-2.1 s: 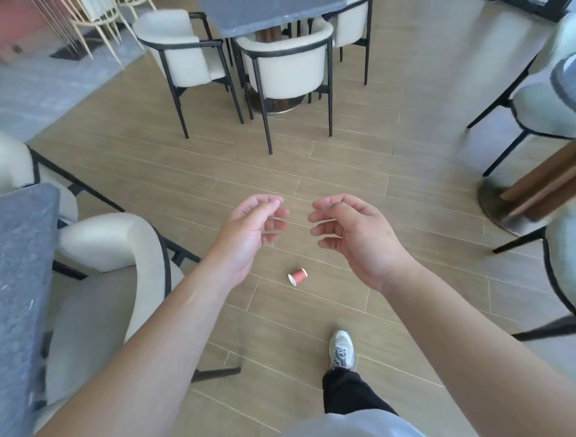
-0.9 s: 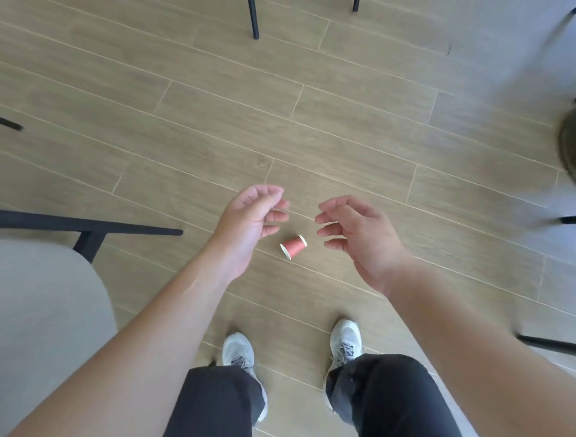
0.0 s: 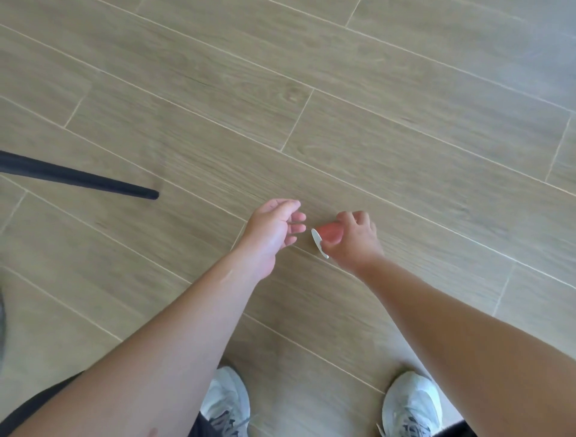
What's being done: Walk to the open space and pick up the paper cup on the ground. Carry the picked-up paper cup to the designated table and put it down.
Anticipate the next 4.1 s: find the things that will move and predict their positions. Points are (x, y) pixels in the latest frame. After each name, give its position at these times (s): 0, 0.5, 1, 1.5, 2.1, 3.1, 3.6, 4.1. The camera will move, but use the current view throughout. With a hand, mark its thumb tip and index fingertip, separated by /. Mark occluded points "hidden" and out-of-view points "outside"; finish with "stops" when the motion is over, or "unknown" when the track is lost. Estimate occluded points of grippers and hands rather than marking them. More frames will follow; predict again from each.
red paper cup: (329, 237) (326, 237) (315, 195) hidden hidden hidden hidden hidden
left hand: (297, 204)/(298, 205) (288, 209)/(291, 210) (194, 165)/(202, 158) unknown
right hand: (323, 240)/(337, 220) (317, 239)/(332, 225) (306, 197)/(340, 170) unknown

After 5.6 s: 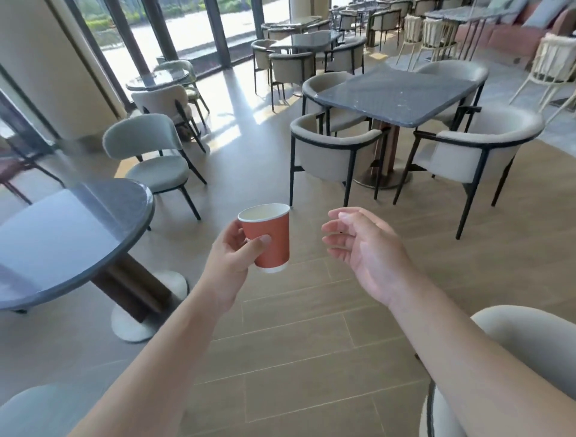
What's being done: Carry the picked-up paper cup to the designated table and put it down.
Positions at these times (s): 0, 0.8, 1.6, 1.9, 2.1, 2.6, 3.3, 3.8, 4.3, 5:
red paper cup: (267, 238) (177, 135) (194, 89) (202, 73) (200, 73) (192, 55) (216, 48) (236, 38) (241, 32) (271, 21)
left hand: (267, 239)/(266, 217) (173, 134)/(179, 129) (193, 86)/(195, 86) (201, 70)/(203, 71) (200, 70)/(200, 71) (190, 53)/(193, 53) (215, 45)/(218, 47) (235, 37)/(237, 37) (240, 30)/(243, 31) (270, 19)/(273, 20)
right hand: (340, 216)/(328, 214) (216, 128)/(212, 129) (218, 87)/(215, 88) (219, 70)/(217, 72) (215, 67)/(214, 70) (202, 54)/(200, 55) (227, 46)/(225, 46) (248, 37)/(247, 37) (252, 29)/(250, 29) (279, 23)/(277, 22)

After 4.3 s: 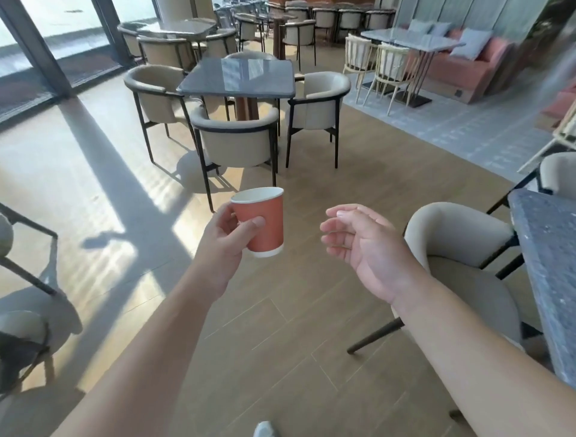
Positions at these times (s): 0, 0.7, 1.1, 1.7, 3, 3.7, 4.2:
red paper cup: (261, 222) (326, 111) (373, 74) (374, 58) (397, 23) (397, 23) (390, 17)
left hand: (259, 223)/(258, 204) (327, 105)/(325, 104) (376, 67)/(373, 69) (374, 53)/(374, 57) (398, 20)/(397, 22) (397, 20)/(396, 21) (390, 14)/(390, 16)
right hand: (339, 218)/(329, 216) (361, 121)/(354, 118) (402, 84)/(396, 83) (399, 68)/(394, 67) (414, 30)/(411, 31) (412, 25)/(410, 24) (403, 17)/(401, 16)

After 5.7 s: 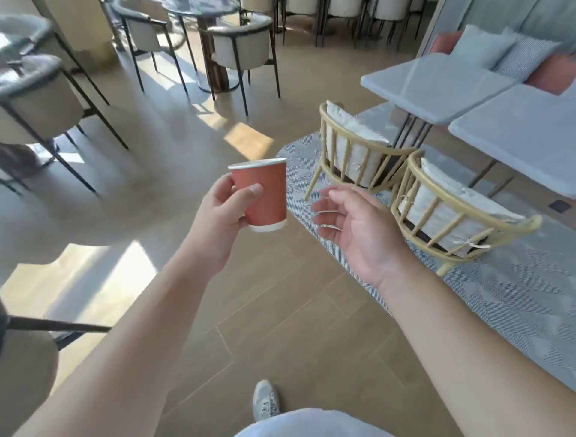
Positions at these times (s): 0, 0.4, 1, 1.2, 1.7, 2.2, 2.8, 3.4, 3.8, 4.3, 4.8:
red paper cup: (262, 195) (235, 134) (259, 34) (268, 21) (252, 9) outside outside outside outside outside outside
left hand: (259, 191)/(261, 179) (230, 129)/(234, 124) (259, 25)/(257, 29) (268, 12)/(267, 17) (251, 5)/(253, 6) outside outside outside outside outside outside
right hand: (330, 196)/(321, 194) (283, 128)/(275, 127) (290, 39)/(285, 38) (292, 26)/(288, 24) (274, 9)/(270, 7) outside outside outside outside outside outside

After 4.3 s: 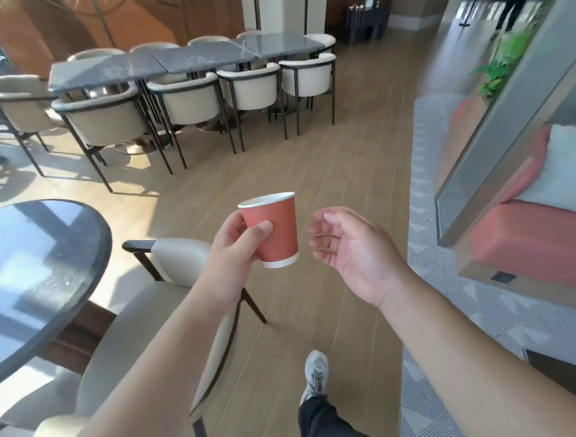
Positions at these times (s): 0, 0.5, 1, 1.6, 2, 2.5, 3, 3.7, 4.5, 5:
red paper cup: (272, 230) (294, 109) (282, 81) (278, 52) (284, 43) (306, 27) (319, 24) (345, 16) (378, 3) (374, 4)
left hand: (266, 224)/(270, 215) (292, 103)/(294, 105) (280, 74)/(283, 80) (276, 44)/(280, 51) (283, 37)/(285, 43) (306, 22)/(306, 28) (319, 20)/(321, 24) (345, 12)/(347, 16) outside/(378, 3) (374, 1)/(375, 4)
right hand: (325, 218)/(313, 217) (328, 100)/(321, 102) (304, 74)/(300, 76) (295, 47)/(293, 49) (300, 41)/(297, 42) (317, 22)/(314, 23) (333, 20)/(331, 22) (356, 16)/(354, 15) (388, 2)/(386, 2) (382, 4)/(381, 4)

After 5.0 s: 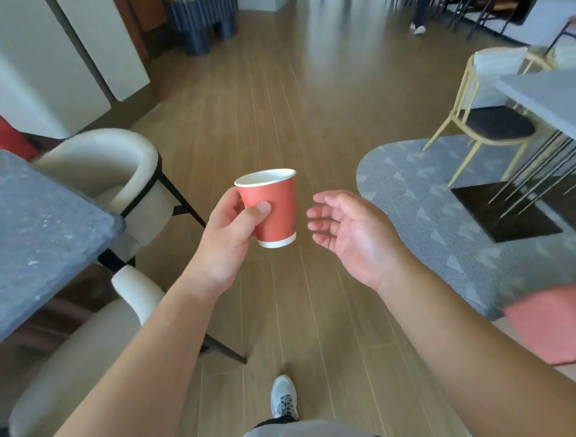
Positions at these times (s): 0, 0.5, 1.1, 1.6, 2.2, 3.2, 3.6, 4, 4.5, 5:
red paper cup: (270, 208) (241, 116) (268, 23) (248, 18) outside outside outside outside outside outside
left hand: (268, 204)/(268, 188) (238, 108)/(242, 108) (267, 16)/(267, 21) (246, 10)/(247, 16) outside outside outside outside outside outside
right hand: (323, 200)/(313, 199) (280, 107)/(273, 109) (291, 18)/(285, 21) (271, 8)/(267, 12) outside outside outside outside outside outside

